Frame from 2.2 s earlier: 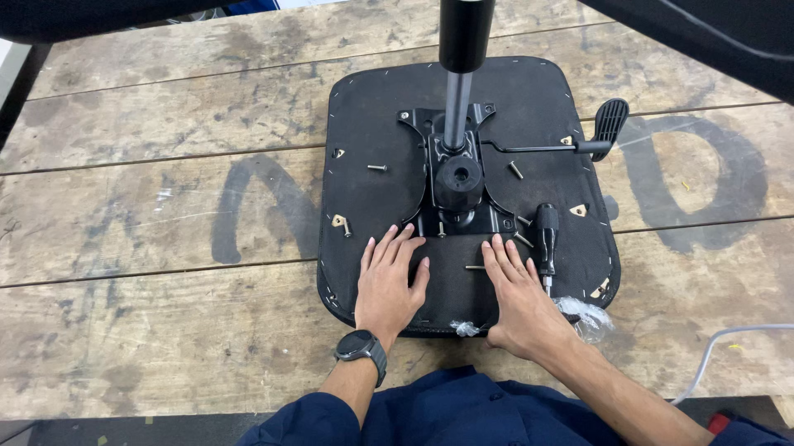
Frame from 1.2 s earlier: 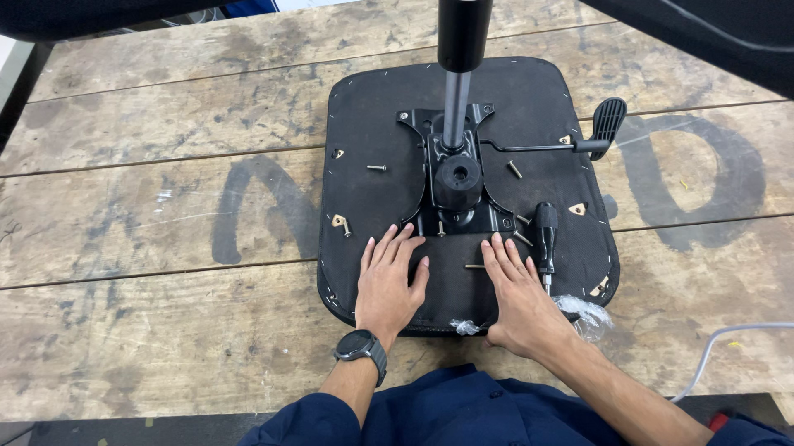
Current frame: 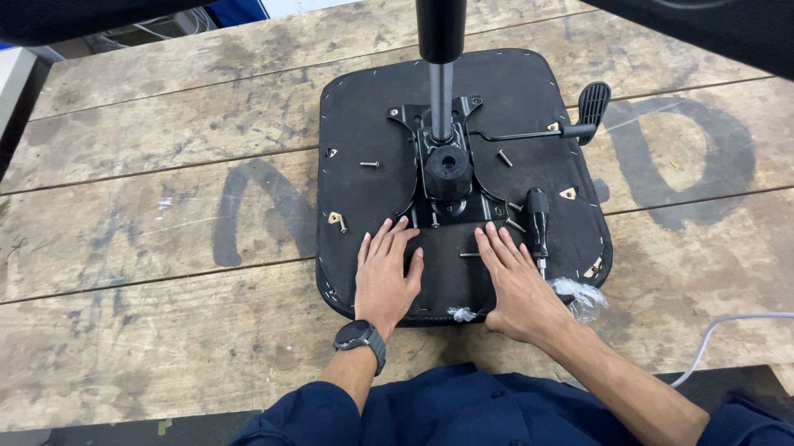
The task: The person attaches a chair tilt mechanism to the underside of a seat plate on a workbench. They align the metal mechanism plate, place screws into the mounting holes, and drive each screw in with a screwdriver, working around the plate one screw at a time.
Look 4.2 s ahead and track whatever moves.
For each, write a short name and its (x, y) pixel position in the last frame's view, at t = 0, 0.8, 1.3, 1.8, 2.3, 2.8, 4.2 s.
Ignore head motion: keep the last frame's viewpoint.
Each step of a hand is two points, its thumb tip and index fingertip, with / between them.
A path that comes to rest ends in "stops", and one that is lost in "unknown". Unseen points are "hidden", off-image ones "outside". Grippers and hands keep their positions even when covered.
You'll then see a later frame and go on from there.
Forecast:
silver screw: (434, 219) (434, 219) (434, 219) (434, 219) (434, 219) (430, 219) (388, 222)
left hand: (417, 251)/(414, 231) (416, 255)/(413, 230) (415, 254)/(413, 231) (412, 251)/(410, 229) (399, 233)/(394, 223) (440, 227)/(425, 209) (385, 216)/(391, 218)
right hand: (494, 324)/(479, 227) (490, 326)/(479, 230) (487, 327)/(479, 230) (487, 327)/(478, 230) (489, 327)/(477, 231) (499, 264)/(500, 226) (552, 195)/(548, 200)

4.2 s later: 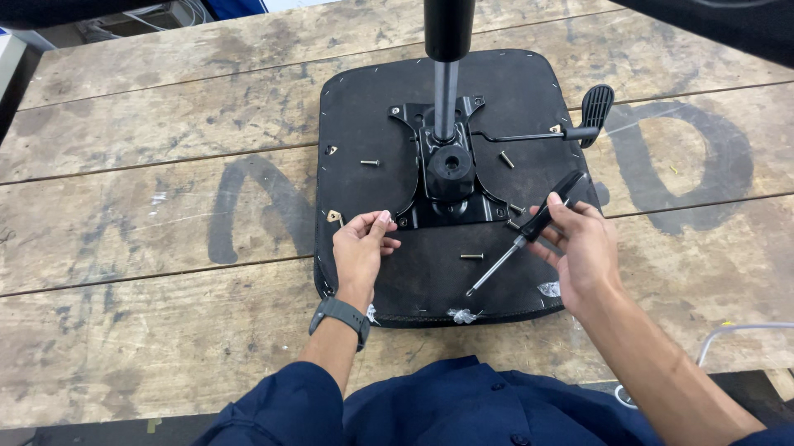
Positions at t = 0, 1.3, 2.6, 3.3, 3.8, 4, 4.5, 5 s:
black-handled screwdriver: (536, 224) (516, 222) (435, 164) (428, 168) (405, 157) (395, 146) (397, 150) (392, 153)
left hand: (385, 213)/(391, 216) (400, 209)/(403, 216) (403, 220)/(404, 213) (403, 220)/(406, 212) (404, 226)/(397, 213) stops
right hand: (554, 196)/(550, 201) (520, 203)/(523, 204) (425, 175)/(443, 135) (416, 181)/(430, 138) (380, 170)/(390, 133) (374, 152)/(379, 117) (351, 150)/(375, 140) (357, 162)/(380, 140)

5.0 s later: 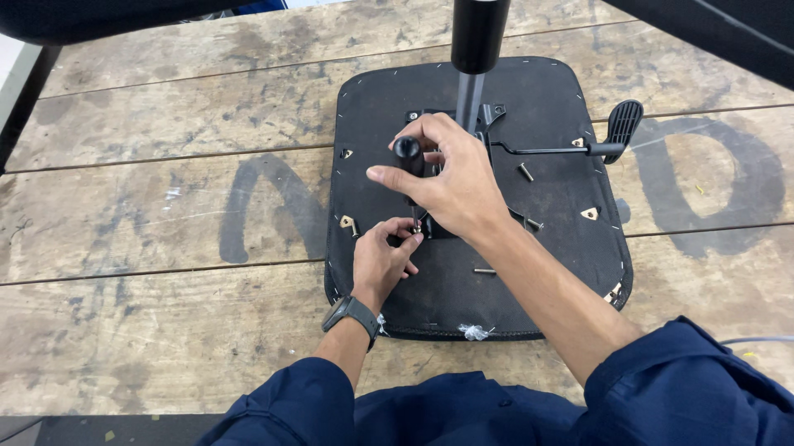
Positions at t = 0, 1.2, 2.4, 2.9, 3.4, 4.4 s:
black-handled screwdriver: (412, 166) (422, 178) (403, 168) (428, 178) (402, 174) (402, 183)
right hand: (376, 174)/(400, 152) (371, 176)/(406, 173) (378, 172)/(373, 149) (378, 167)/(413, 177) (375, 187)/(381, 160) (370, 197)/(379, 175)

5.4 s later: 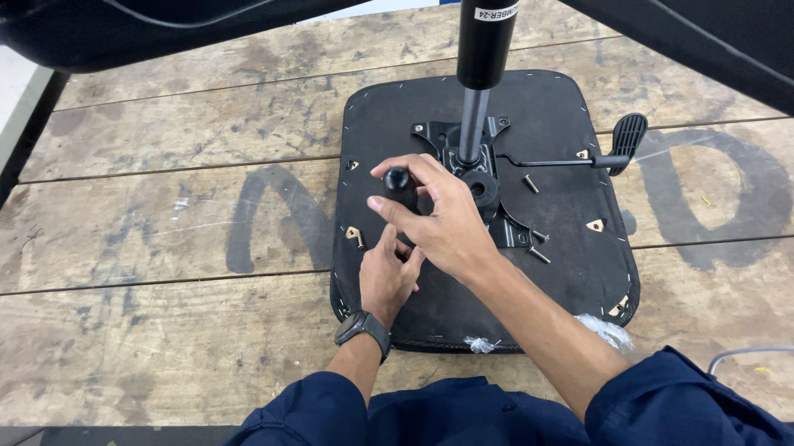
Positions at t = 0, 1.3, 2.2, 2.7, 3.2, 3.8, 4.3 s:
black-handled screwdriver: (402, 195) (438, 184) (449, 184) (431, 182) (431, 186) (434, 195) (423, 181)
right hand: (373, 205)/(379, 179) (402, 189)/(434, 176) (404, 175)/(439, 164) (401, 189)/(422, 171) (403, 191)/(412, 167) (392, 194)/(421, 189) (407, 192)/(401, 176)

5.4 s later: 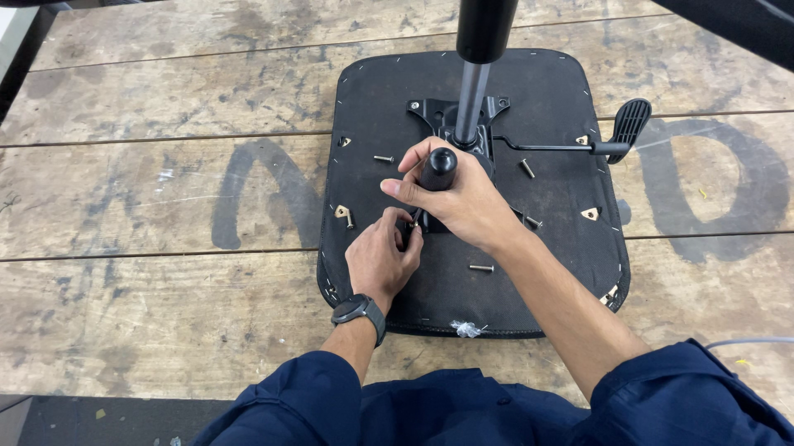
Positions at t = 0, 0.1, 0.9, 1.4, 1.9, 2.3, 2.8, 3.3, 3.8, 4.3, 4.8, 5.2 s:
black-handled screwdriver: (434, 178) (436, 182) (419, 158) (435, 178) (423, 157) (419, 169) (426, 162) (425, 177) (417, 159) (425, 178) (410, 176) (422, 186)
right hand: (386, 188)/(403, 178) (389, 195)/(399, 172) (399, 170)/(401, 164) (386, 181)/(419, 177) (405, 167)/(403, 157) (384, 183)/(419, 174) (402, 170)/(409, 148) (384, 189)/(423, 177) (399, 175)/(402, 164) (384, 188)/(411, 173) (384, 196)/(409, 179) (379, 200)/(411, 179)

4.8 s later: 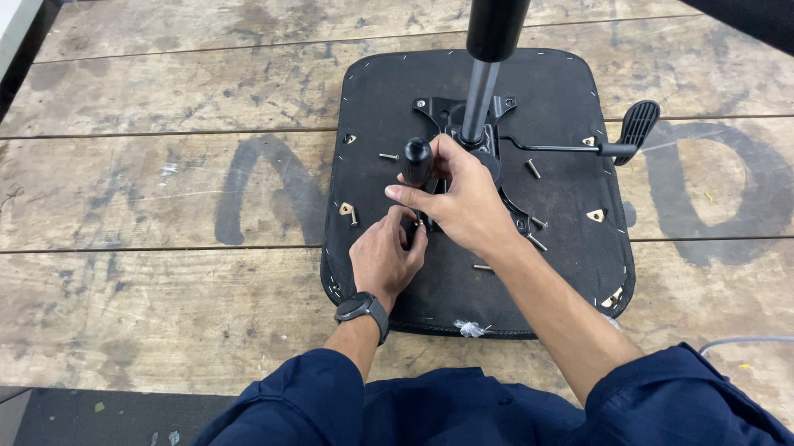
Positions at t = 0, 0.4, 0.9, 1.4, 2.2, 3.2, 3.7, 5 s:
black-handled screwdriver: (416, 173) (428, 185) (411, 179) (422, 167) (422, 177) (421, 181) (412, 177) (407, 183)
right hand: (389, 194)/(415, 177) (384, 198)/(417, 177) (387, 202)/(413, 183) (406, 188)/(409, 157) (387, 192)/(410, 176) (386, 195)/(410, 175) (385, 198)/(409, 186) (394, 209)/(397, 191)

